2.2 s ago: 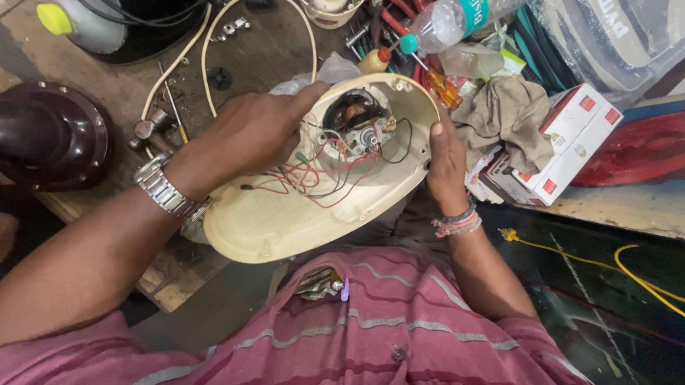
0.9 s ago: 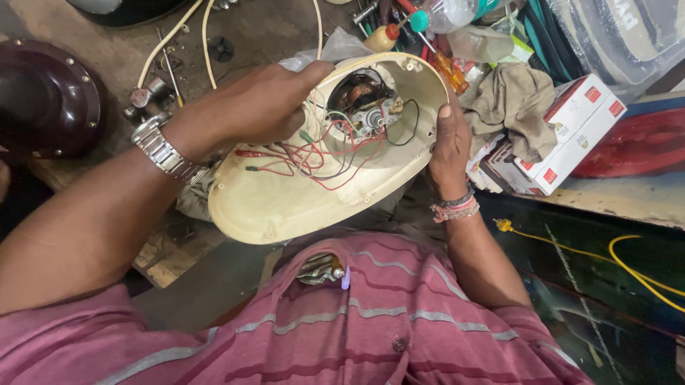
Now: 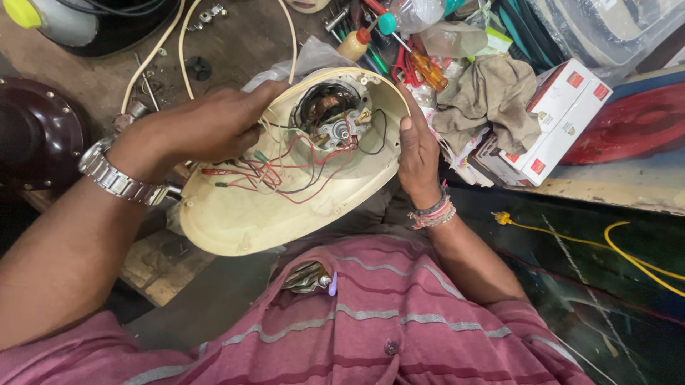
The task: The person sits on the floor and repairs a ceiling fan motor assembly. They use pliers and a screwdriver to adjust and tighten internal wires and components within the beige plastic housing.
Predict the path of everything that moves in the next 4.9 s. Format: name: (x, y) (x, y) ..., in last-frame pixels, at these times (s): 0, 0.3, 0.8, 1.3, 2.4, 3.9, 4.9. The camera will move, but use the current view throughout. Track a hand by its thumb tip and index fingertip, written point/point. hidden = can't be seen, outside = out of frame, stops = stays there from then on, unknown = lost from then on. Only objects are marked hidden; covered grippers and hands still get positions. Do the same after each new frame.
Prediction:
beige plastic motor housing with wires: (300, 166) (297, 166) (286, 152) (284, 145) (279, 152) (281, 146) (261, 151)
left hand: (256, 131)/(292, 87) (257, 130)/(291, 89) (241, 117)/(262, 59) (242, 110)/(260, 58) (246, 114)/(254, 57) (207, 97)/(210, 66) (251, 90)/(249, 58)
right hand: (407, 120)/(403, 87) (407, 119)/(403, 86) (399, 81)/(387, 54) (388, 56)/(376, 28) (324, 102)/(306, 67) (344, 79)/(336, 62) (360, 52)/(363, 16)

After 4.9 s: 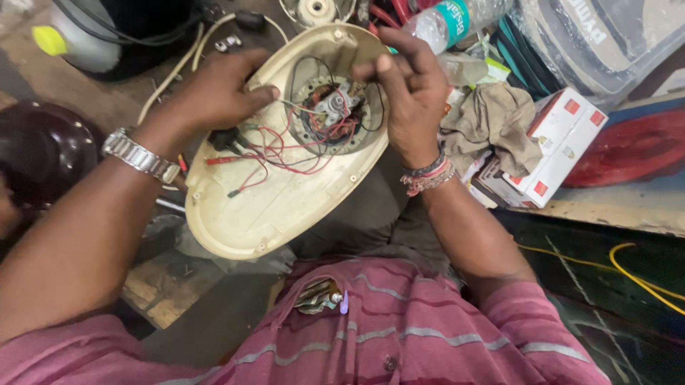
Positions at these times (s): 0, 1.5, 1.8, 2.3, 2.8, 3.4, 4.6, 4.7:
beige plastic motor housing with wires: (289, 142) (292, 141) (295, 141) (295, 141) (300, 148) (310, 155) (305, 179) (307, 179)
left hand: (278, 92)/(277, 65) (287, 79)/(271, 44) (232, 24)/(227, 17) (214, 18)/(213, 6) (276, 66)/(273, 67) (295, 94)/(298, 89) (299, 138)/(311, 113) (297, 140)/(309, 117)
right hand: (382, 52)/(385, 22) (376, 69)/(369, 57) (378, 243)/(368, 230) (318, 256)/(305, 248) (349, 161)/(344, 136) (331, 166)/(327, 151) (329, 207)/(320, 196) (330, 209)/(319, 197)

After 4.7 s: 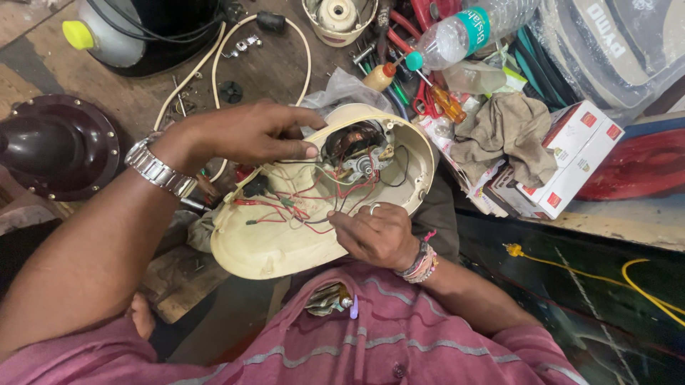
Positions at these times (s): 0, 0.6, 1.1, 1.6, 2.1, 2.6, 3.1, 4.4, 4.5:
beige plastic motor housing with wires: (321, 195) (329, 198) (332, 193) (335, 193) (335, 188) (332, 195) (332, 195) (325, 179) (318, 168)
left hand: (313, 154)/(324, 128) (319, 154)/(297, 149) (318, 145)/(306, 143) (317, 146)/(310, 142) (311, 150)/(309, 141) (314, 153)/(303, 151) (316, 154)/(311, 143) (306, 119)/(301, 109) (299, 99)/(291, 89)
right hand: (343, 223)/(333, 212) (358, 206)/(353, 195) (357, 200)/(353, 190) (358, 202)/(354, 189) (346, 211)/(341, 199) (347, 213)/(339, 199) (348, 211)/(342, 198) (354, 177)/(349, 166) (351, 163)/(345, 151)

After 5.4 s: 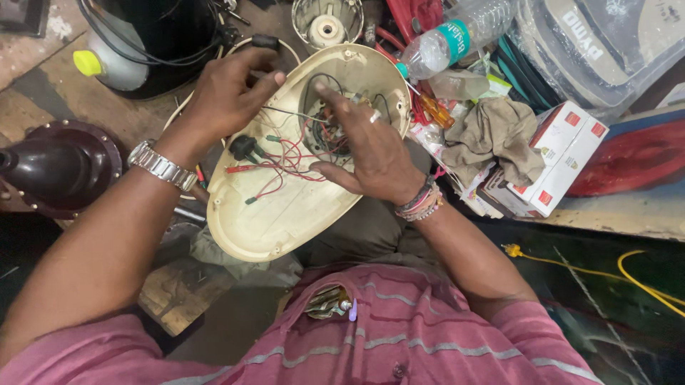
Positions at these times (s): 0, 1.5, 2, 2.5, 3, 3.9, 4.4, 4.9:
beige plastic motor housing with wires: (305, 155) (294, 95) (296, 96) (289, 109) (280, 134) (291, 157) (302, 161) (302, 161)
left hand: (283, 79)/(274, 60) (218, 52)/(222, 60) (227, 63)/(224, 65) (223, 74)/(226, 59) (224, 91)/(233, 74) (246, 116)/(233, 103) (322, 104)/(331, 74) (292, 79)/(286, 67)
right hand: (319, 163)/(338, 107) (330, 130)/(315, 102) (329, 179)/(330, 149) (295, 204)/(282, 193) (299, 202)/(291, 189) (434, 115)/(437, 104) (341, 96)/(343, 83) (405, 108)/(407, 101)

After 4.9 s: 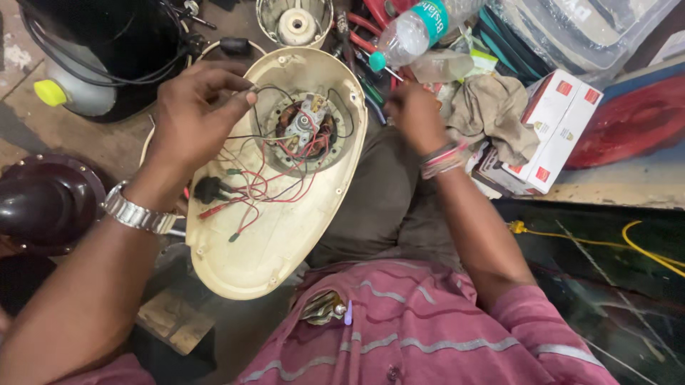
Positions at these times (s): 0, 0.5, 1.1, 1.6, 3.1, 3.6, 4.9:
beige plastic motor housing with wires: (276, 173) (276, 173) (276, 173) (276, 173) (276, 173) (276, 173) (269, 195)
blue-handled long-nose pliers: (372, 106) (397, 107) (432, 108) (331, 93) (394, 72) (387, 73) (283, 136)
left hand: (255, 97)/(249, 84) (264, 112)/(260, 103) (264, 112)/(262, 98) (307, 151)/(313, 139) (292, 114)/(295, 101) (291, 113)/(293, 102) (261, 115)/(257, 119)
right hand: (386, 105)/(387, 97) (360, 125)/(363, 113) (465, 102)/(466, 100) (378, 65)/(376, 37) (498, 8)/outside outside (285, 123)/(283, 104)

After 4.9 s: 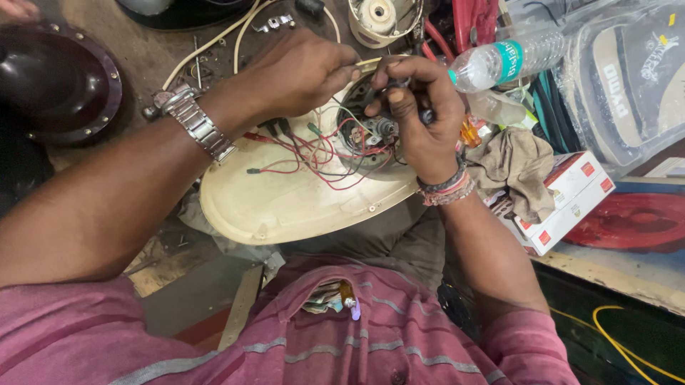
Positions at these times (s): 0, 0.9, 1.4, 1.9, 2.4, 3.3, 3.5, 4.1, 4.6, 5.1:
beige plastic motor housing with wires: (321, 155) (325, 152) (329, 150) (331, 148) (334, 148) (357, 136) (356, 141) (361, 149) (346, 150) (335, 145)
blue-handled long-nose pliers: (391, 102) (393, 78) (378, 83) (376, 84) (379, 88) (604, 155) (557, 151) (504, 130) (515, 154) (515, 154)
left hand: (353, 74)/(342, 76) (353, 65)/(348, 63) (347, 62)/(338, 60) (349, 64)/(339, 62) (353, 65)/(338, 63) (351, 49)/(336, 54) (350, 58)/(328, 65) (353, 68)/(341, 75) (338, 75)/(342, 74) (339, 63)/(335, 65)
right hand: (392, 91)/(397, 71) (401, 50)/(406, 33) (379, 70)/(382, 52) (376, 78)/(381, 55) (375, 84)/(381, 63) outside/(675, 166) (628, 175)/(617, 167) (502, 127)/(513, 112) (423, 88)/(438, 63) (427, 78)/(429, 65)

